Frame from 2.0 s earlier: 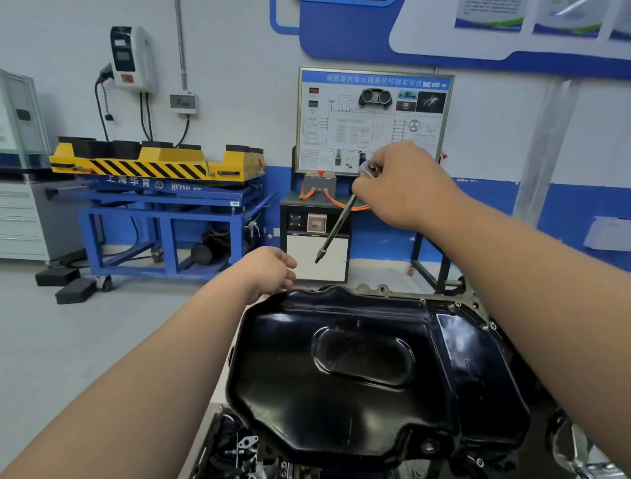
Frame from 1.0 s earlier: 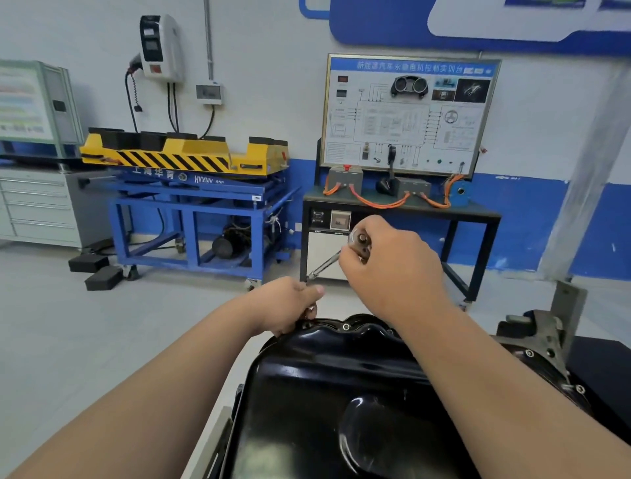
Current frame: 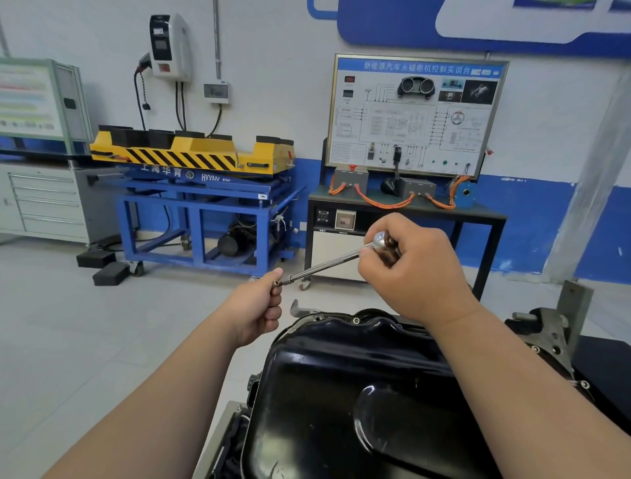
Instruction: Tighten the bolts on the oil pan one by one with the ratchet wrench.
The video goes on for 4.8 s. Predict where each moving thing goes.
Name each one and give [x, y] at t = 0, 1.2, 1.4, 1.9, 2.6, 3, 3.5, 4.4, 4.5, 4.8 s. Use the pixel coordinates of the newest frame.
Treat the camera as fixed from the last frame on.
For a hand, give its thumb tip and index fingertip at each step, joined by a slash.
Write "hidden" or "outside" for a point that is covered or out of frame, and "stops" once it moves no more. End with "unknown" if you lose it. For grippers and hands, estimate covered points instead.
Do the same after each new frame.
red-handled ratchet wrench with extension bar: [360, 252] [357, 240] [347, 232] [324, 240] [322, 255] [308, 260] [332, 269] [369, 298] [330, 266] [311, 332]
left hand: [282, 271]/[272, 291] [316, 261]/[319, 300] [319, 275]/[318, 310] [326, 290]/[327, 314] [303, 304]/[311, 320] [325, 305]/[320, 306] [324, 288]/[318, 311] [319, 286]/[326, 302] [327, 273]/[332, 308] [291, 290]/[302, 305]
right hand: [365, 250]/[364, 248] [364, 233]/[363, 223] [343, 225]/[356, 219] [313, 236]/[326, 233] [303, 252]/[320, 243] [283, 255]/[317, 248] [304, 271]/[345, 259] [301, 271]/[349, 265] [331, 246]/[343, 257] [278, 254]/[321, 260]

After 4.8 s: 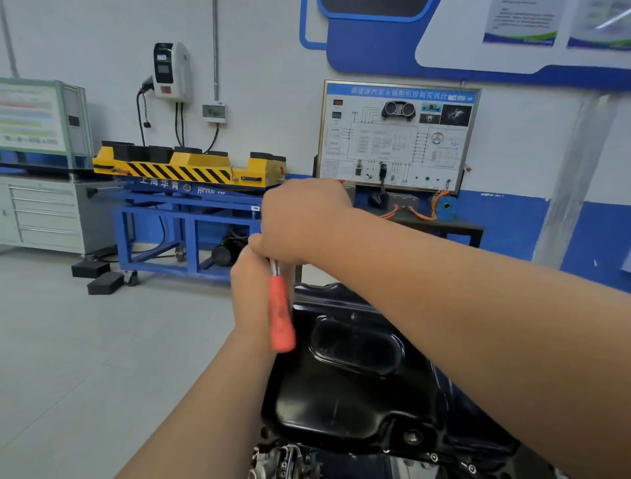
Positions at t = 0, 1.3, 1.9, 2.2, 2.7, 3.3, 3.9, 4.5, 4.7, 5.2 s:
red-handled ratchet wrench with extension bar: [277, 281] [281, 259] [284, 227] [282, 226] [272, 268] [283, 235] [281, 242] [274, 233] [259, 276] [279, 227]
left hand: [265, 257]/[272, 264] [282, 257]/[290, 267] [280, 223]/[272, 220] [285, 222]/[260, 233] [293, 224]/[258, 229] [278, 224]/[271, 221] [271, 230]/[288, 222] [270, 224]/[266, 225] [280, 229]/[235, 239] [276, 229]/[262, 229]
right hand: [253, 222]/[282, 225] [273, 236]/[263, 246] [270, 239]/[271, 254] [274, 240]/[275, 259] [274, 242]/[275, 255] [273, 244]/[277, 256] [268, 255]/[274, 266] [249, 257]/[267, 276] [262, 254]/[264, 273] [270, 256]/[263, 270]

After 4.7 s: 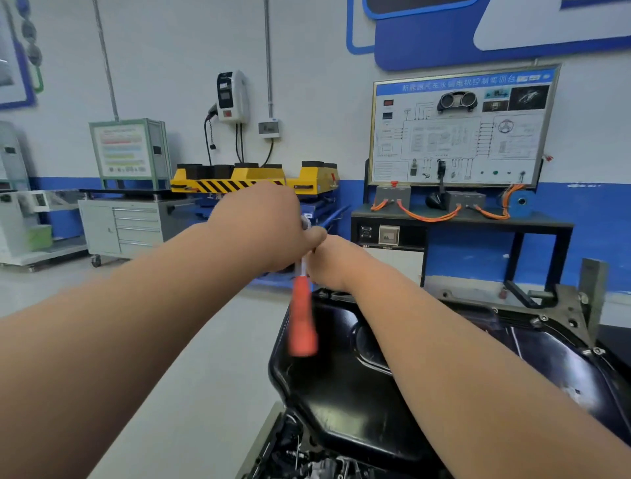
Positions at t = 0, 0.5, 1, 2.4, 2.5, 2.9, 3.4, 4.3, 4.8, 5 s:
red-handled ratchet wrench with extension bar: [303, 275] [321, 224] [322, 224] [318, 236] [323, 236] [321, 238] [313, 243] [307, 283] [300, 279] [316, 240]
left hand: [321, 224]/[275, 235] [318, 225]/[303, 226] [318, 228]/[300, 225] [296, 229]/[318, 219] [303, 228]/[327, 219] [304, 227]/[319, 224] [296, 231]/[315, 231] [339, 237]/[306, 247] [326, 236]/[285, 244] [301, 229]/[316, 226]
right hand: [306, 253]/[308, 272] [315, 255]/[308, 270] [311, 249]/[313, 272] [308, 260]/[325, 276] [310, 260]/[328, 274] [316, 263]/[327, 280] [307, 267]/[320, 279] [324, 274]/[327, 283] [321, 269]/[330, 280] [310, 272]/[335, 283]

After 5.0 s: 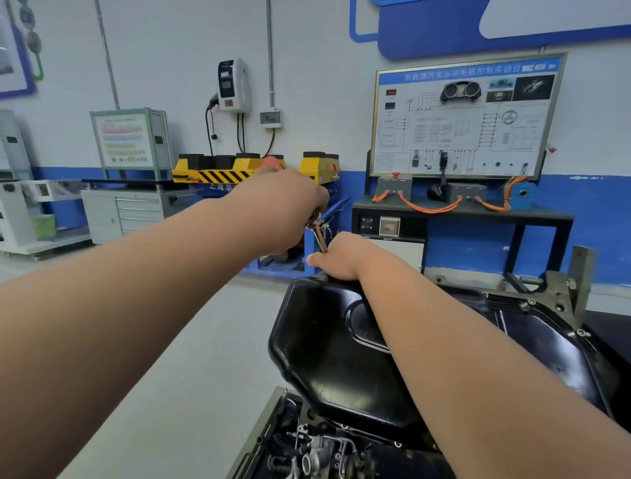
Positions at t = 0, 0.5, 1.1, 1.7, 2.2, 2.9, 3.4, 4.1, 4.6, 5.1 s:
red-handled ratchet wrench with extension bar: [314, 225] [314, 222] [322, 221] [315, 213] [317, 219] [337, 264] [307, 269] [326, 222] [326, 217] [320, 258]
left hand: [300, 214]/[315, 212] [303, 212]/[322, 202] [322, 222]/[316, 213] [326, 218]/[288, 218] [325, 222]/[295, 222] [341, 216]/[288, 224] [333, 213]/[284, 219] [312, 211]/[330, 205] [322, 213]/[303, 220] [336, 213]/[291, 222]
right hand: [309, 257]/[332, 267] [306, 254]/[329, 266] [311, 251]/[330, 267] [314, 252]/[330, 263] [312, 255]/[329, 266] [319, 263]/[325, 270] [315, 254]/[326, 268] [310, 256]/[334, 265] [315, 249]/[329, 264] [317, 247]/[323, 264]

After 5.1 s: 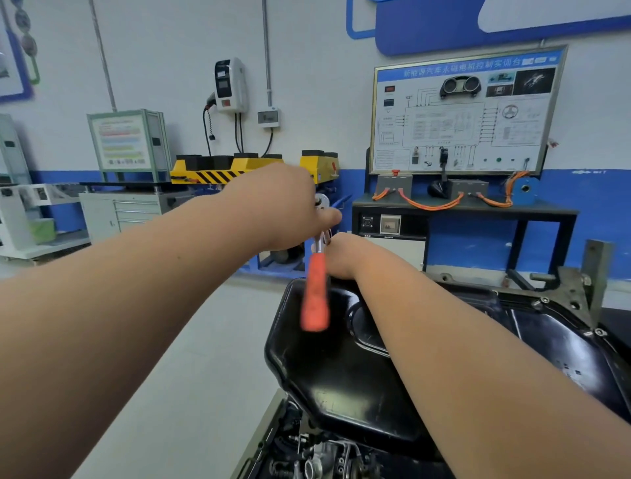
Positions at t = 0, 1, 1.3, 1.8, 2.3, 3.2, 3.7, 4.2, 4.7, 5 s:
red-handled ratchet wrench with extension bar: [318, 257] [313, 273] [318, 218] [313, 214] [304, 217] [310, 217] [311, 220] [309, 220] [276, 261] [277, 238]
left hand: [336, 209]/[287, 219] [333, 224]/[275, 227] [312, 211]/[317, 201] [300, 213]/[321, 204] [300, 215]/[307, 209] [310, 218]/[299, 211] [303, 215]/[306, 214] [303, 216]/[309, 212] [322, 229]/[296, 222] [323, 221]/[298, 221]
right hand: [316, 246]/[323, 264] [316, 255]/[328, 271] [307, 247]/[329, 263] [306, 249]/[328, 255] [303, 254]/[331, 262] [303, 249]/[326, 254] [303, 249]/[328, 254] [303, 250]/[325, 257] [304, 256]/[333, 263] [308, 249]/[331, 268]

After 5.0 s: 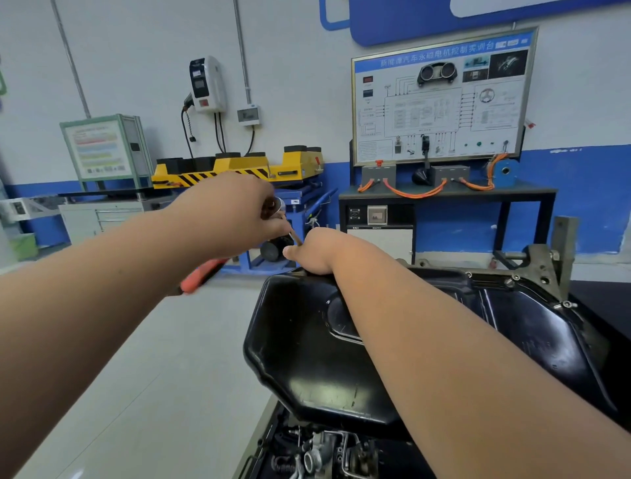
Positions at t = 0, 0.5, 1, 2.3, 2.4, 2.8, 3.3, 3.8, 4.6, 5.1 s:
red-handled ratchet wrench with extension bar: [251, 237] [304, 259] [282, 226] [283, 219] [284, 225] [283, 219] [293, 229] [290, 226] [293, 227] [255, 269]
left hand: [293, 216]/[270, 218] [292, 203]/[262, 241] [279, 218]/[269, 216] [264, 212]/[289, 210] [277, 222]/[261, 223] [263, 209]/[287, 208] [273, 219]/[298, 222] [282, 217]/[265, 222] [288, 224]/[282, 215] [300, 222]/[274, 221]
right hand: [286, 246]/[310, 262] [289, 258]/[313, 267] [281, 253]/[308, 261] [282, 254]/[311, 256] [281, 255]/[309, 258] [282, 253]/[309, 255] [294, 256]/[309, 261] [301, 259]/[308, 265] stops

